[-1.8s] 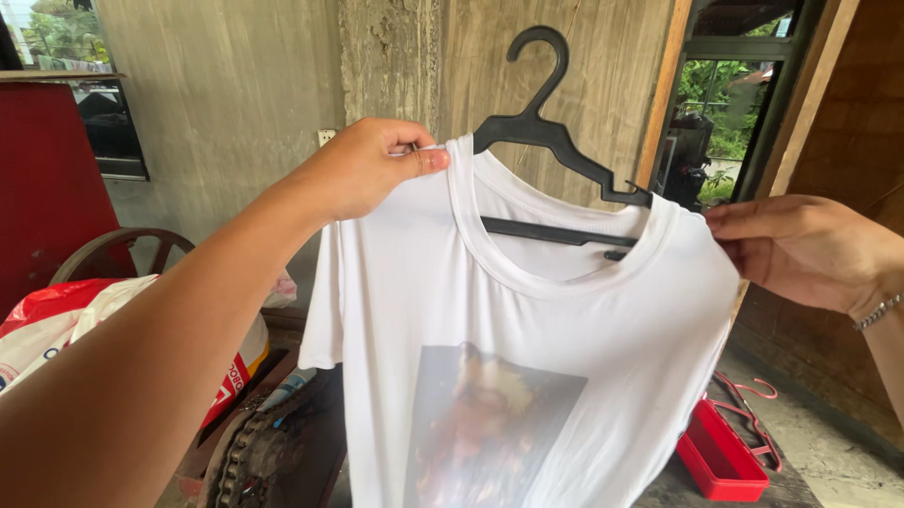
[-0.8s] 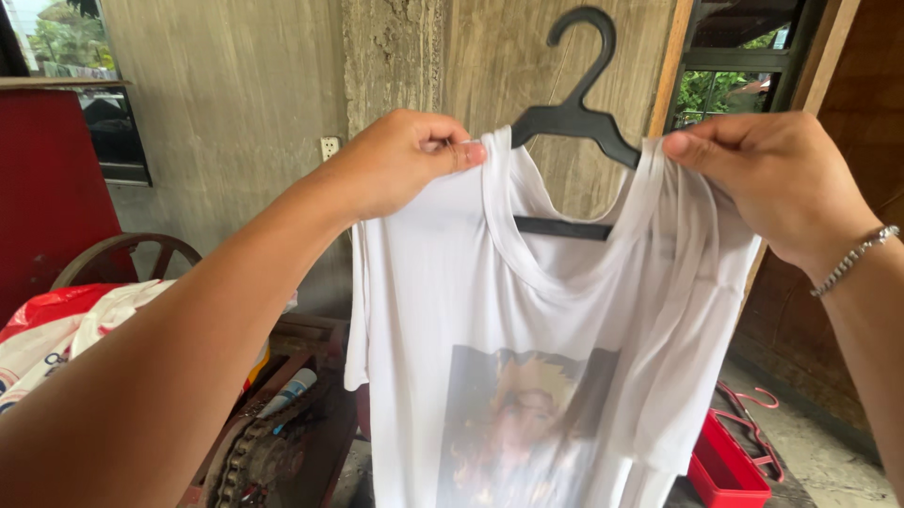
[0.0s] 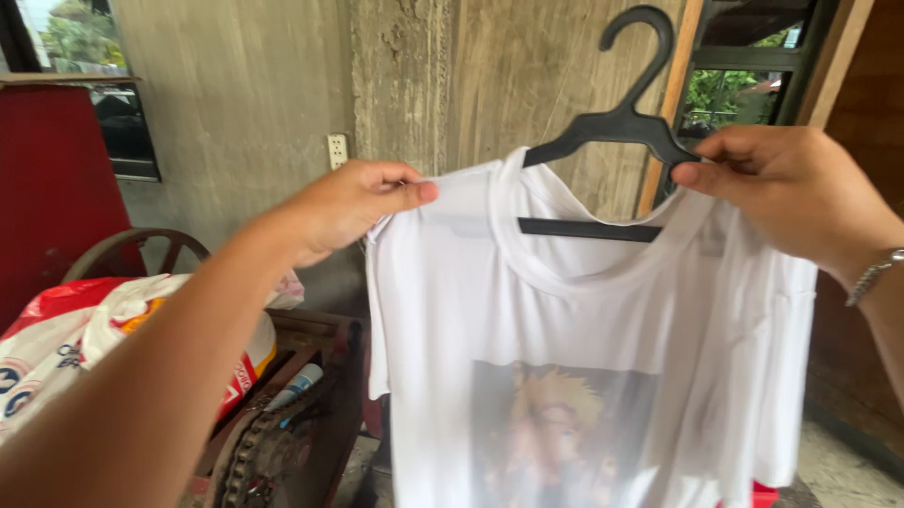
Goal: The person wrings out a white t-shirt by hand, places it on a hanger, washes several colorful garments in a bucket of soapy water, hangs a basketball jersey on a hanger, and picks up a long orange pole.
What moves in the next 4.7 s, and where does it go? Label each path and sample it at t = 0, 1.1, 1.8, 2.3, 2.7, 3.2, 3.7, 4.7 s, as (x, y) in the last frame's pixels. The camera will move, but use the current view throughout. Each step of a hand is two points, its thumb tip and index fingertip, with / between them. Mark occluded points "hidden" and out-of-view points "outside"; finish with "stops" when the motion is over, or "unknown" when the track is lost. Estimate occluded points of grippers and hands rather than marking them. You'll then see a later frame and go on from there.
white printed t-shirt: (572, 360) (516, 357) (525, 362) (550, 376) (663, 382) outside hidden hidden
black plastic hanger: (621, 128) (537, 124) (550, 122) (585, 139) (746, 148) outside hidden hidden
left hand: (436, 192)/(436, 203) (496, 144)/(473, 167) (508, 146)/(491, 168) (542, 158)/(528, 178) (575, 207)/(572, 219) (881, 193)/(873, 186) unknown
right hand: (683, 173)/(689, 175) (783, 216)/(752, 232) (680, 170)/(674, 180) (645, 193)/(648, 177) (809, 196)/(810, 183) outside unknown

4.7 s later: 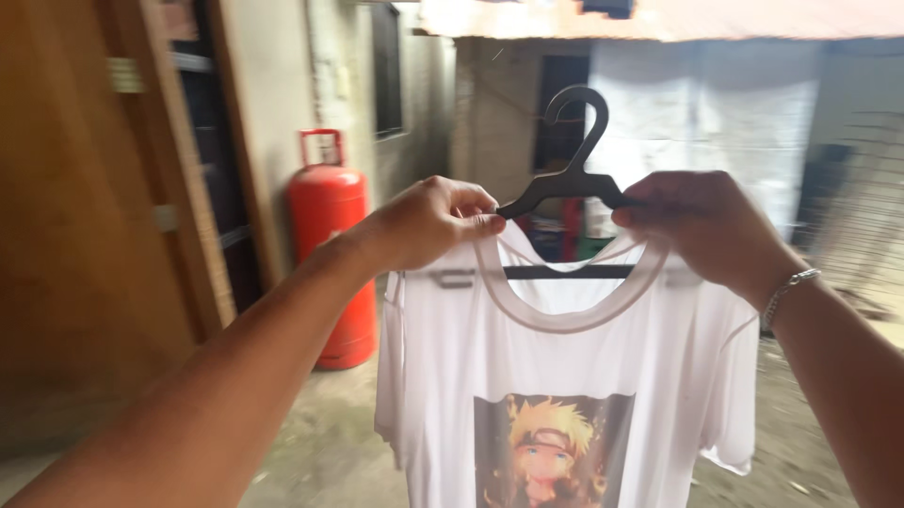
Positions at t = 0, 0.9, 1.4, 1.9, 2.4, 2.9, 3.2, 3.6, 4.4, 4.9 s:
white printed t-shirt: (558, 381) (763, 342) outside outside outside outside outside outside outside outside
black plastic hanger: (571, 185) (828, 205) outside outside outside outside outside outside outside outside
left hand: (506, 223)/(497, 221) (784, 224)/(767, 225) outside outside outside outside outside outside outside outside
right hand: (624, 211)/(625, 208) (875, 237)/(881, 233) outside outside outside outside outside outside outside outside

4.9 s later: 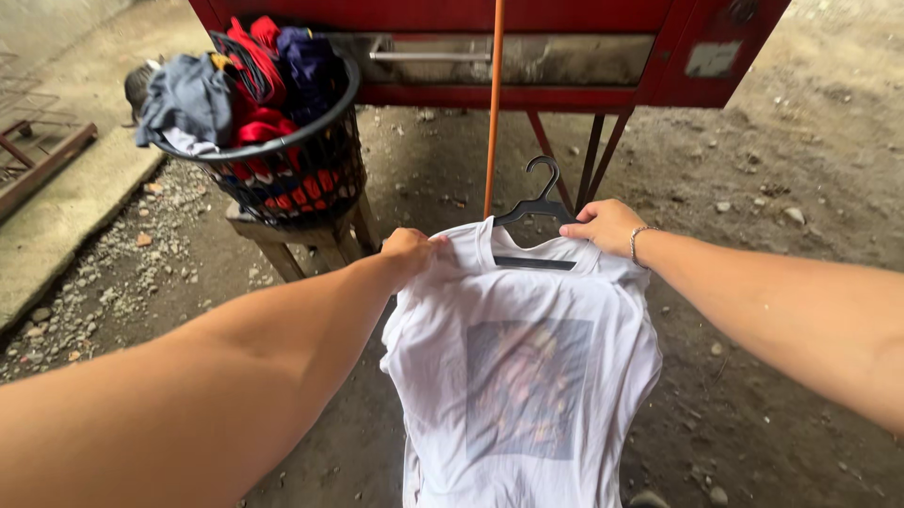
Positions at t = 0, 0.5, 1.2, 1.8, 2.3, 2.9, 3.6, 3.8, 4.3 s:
white printed t-shirt: (523, 370) (520, 395) (474, 382) (474, 382) (474, 382) hidden hidden hidden hidden
yellow and black patterned garment: hidden (201, 382) (201, 382) (201, 382) (201, 382) (201, 382) (196, 396) (212, 397) (199, 391)
left hand: (447, 241)/(430, 253) (430, 285)/(422, 279) (351, 292)/(351, 286) outside outside outside (162, 399)/(161, 392) (191, 417)/(180, 393) (155, 366)/(156, 362)
right hand: (563, 234)/(578, 232) (588, 284)/(598, 299) (453, 269)/(462, 267) (24, 390)/(70, 381) outside (30, 326)/(52, 323) (196, 392)/(199, 367) (212, 403)/(216, 372) (180, 370)/(195, 368)

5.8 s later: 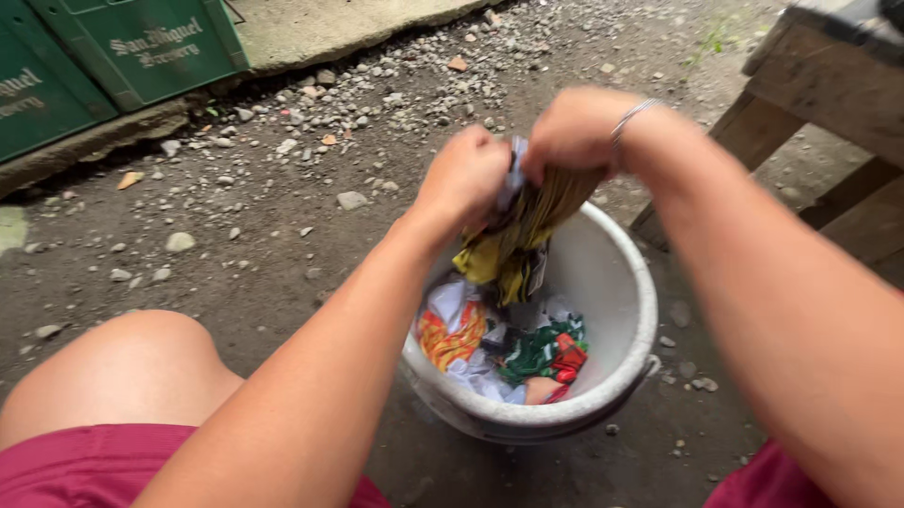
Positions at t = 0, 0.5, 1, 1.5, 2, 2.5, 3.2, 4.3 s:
yellow and black patterned garment: (520, 219) (513, 297) (511, 304) (530, 303) (522, 249) (508, 287) (509, 306) (533, 238)
left hand: (499, 151)/(495, 161) (499, 336)/(497, 298) (505, 346)/(493, 331) (509, 269)/(506, 289) (525, 189)/(516, 191) (485, 338)/(482, 331) (495, 346)/(489, 340) (488, 193)/(490, 151)
right hand: (538, 181)/(559, 176) (512, 347)/(534, 278) (510, 343)/(521, 302) (520, 310)/(533, 298) (531, 201)/(533, 195) (519, 340)/(530, 323) (526, 339)/(531, 328) (543, 172)/(537, 176)

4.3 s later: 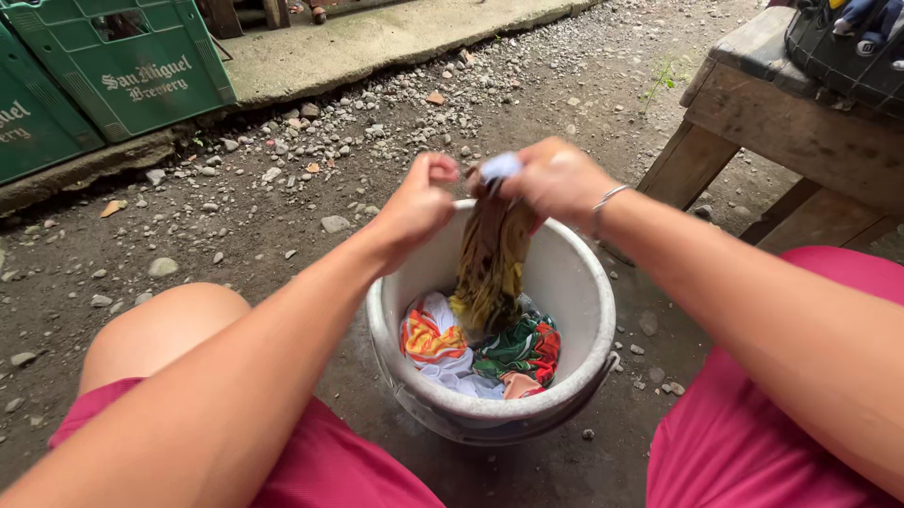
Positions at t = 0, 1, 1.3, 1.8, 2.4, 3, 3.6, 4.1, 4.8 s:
yellow and black patterned garment: (494, 247) (478, 218) (476, 197) (480, 208) (477, 225) (481, 259) (475, 223) (497, 252) (476, 266)
left hand: (455, 210)/(456, 173) (500, 163)/(485, 143) (454, 127)/(447, 125) (425, 206)/(476, 198) (431, 171)/(448, 171) (485, 212)/(522, 231) (461, 175)/(503, 192) (497, 206)/(490, 195) (465, 220)/(507, 247)
right hand: (502, 189)/(497, 192) (489, 305)/(493, 247) (472, 248)/(472, 230) (513, 177)/(486, 152) (526, 182)/(467, 219) (477, 214)/(487, 218) (483, 200)/(491, 200) (502, 200)/(453, 244) (479, 235)/(483, 236)

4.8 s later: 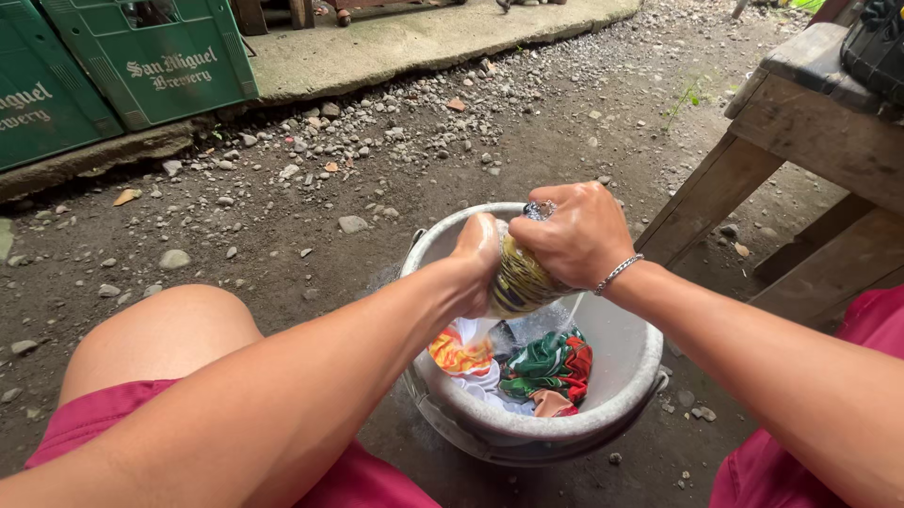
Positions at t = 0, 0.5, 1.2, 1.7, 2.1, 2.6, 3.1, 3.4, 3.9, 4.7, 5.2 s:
yellow and black patterned garment: (520, 271) (522, 273) (514, 308) (513, 334) (513, 326) (523, 296) (514, 327) (511, 333) (526, 312) (520, 284) (524, 260)
left hand: (508, 222)/(551, 253) (495, 225)/(506, 245) (485, 349)/(505, 294) (491, 359)/(495, 352) (498, 347)/(505, 333) (511, 279)/(488, 261) (489, 342)/(500, 302) (496, 347)/(497, 340) (513, 290)/(521, 272) (479, 249)/(522, 279) (489, 216)/(551, 237)
right hand: (528, 238)/(532, 238) (533, 236)/(546, 258) (504, 307)/(537, 301) (499, 319)/(526, 313) (500, 318)/(524, 304) (516, 281)/(532, 275) (507, 317)/(519, 320) (503, 319)/(512, 323) (530, 269)/(516, 299) (556, 223)/(545, 227) (568, 222)/(557, 210)

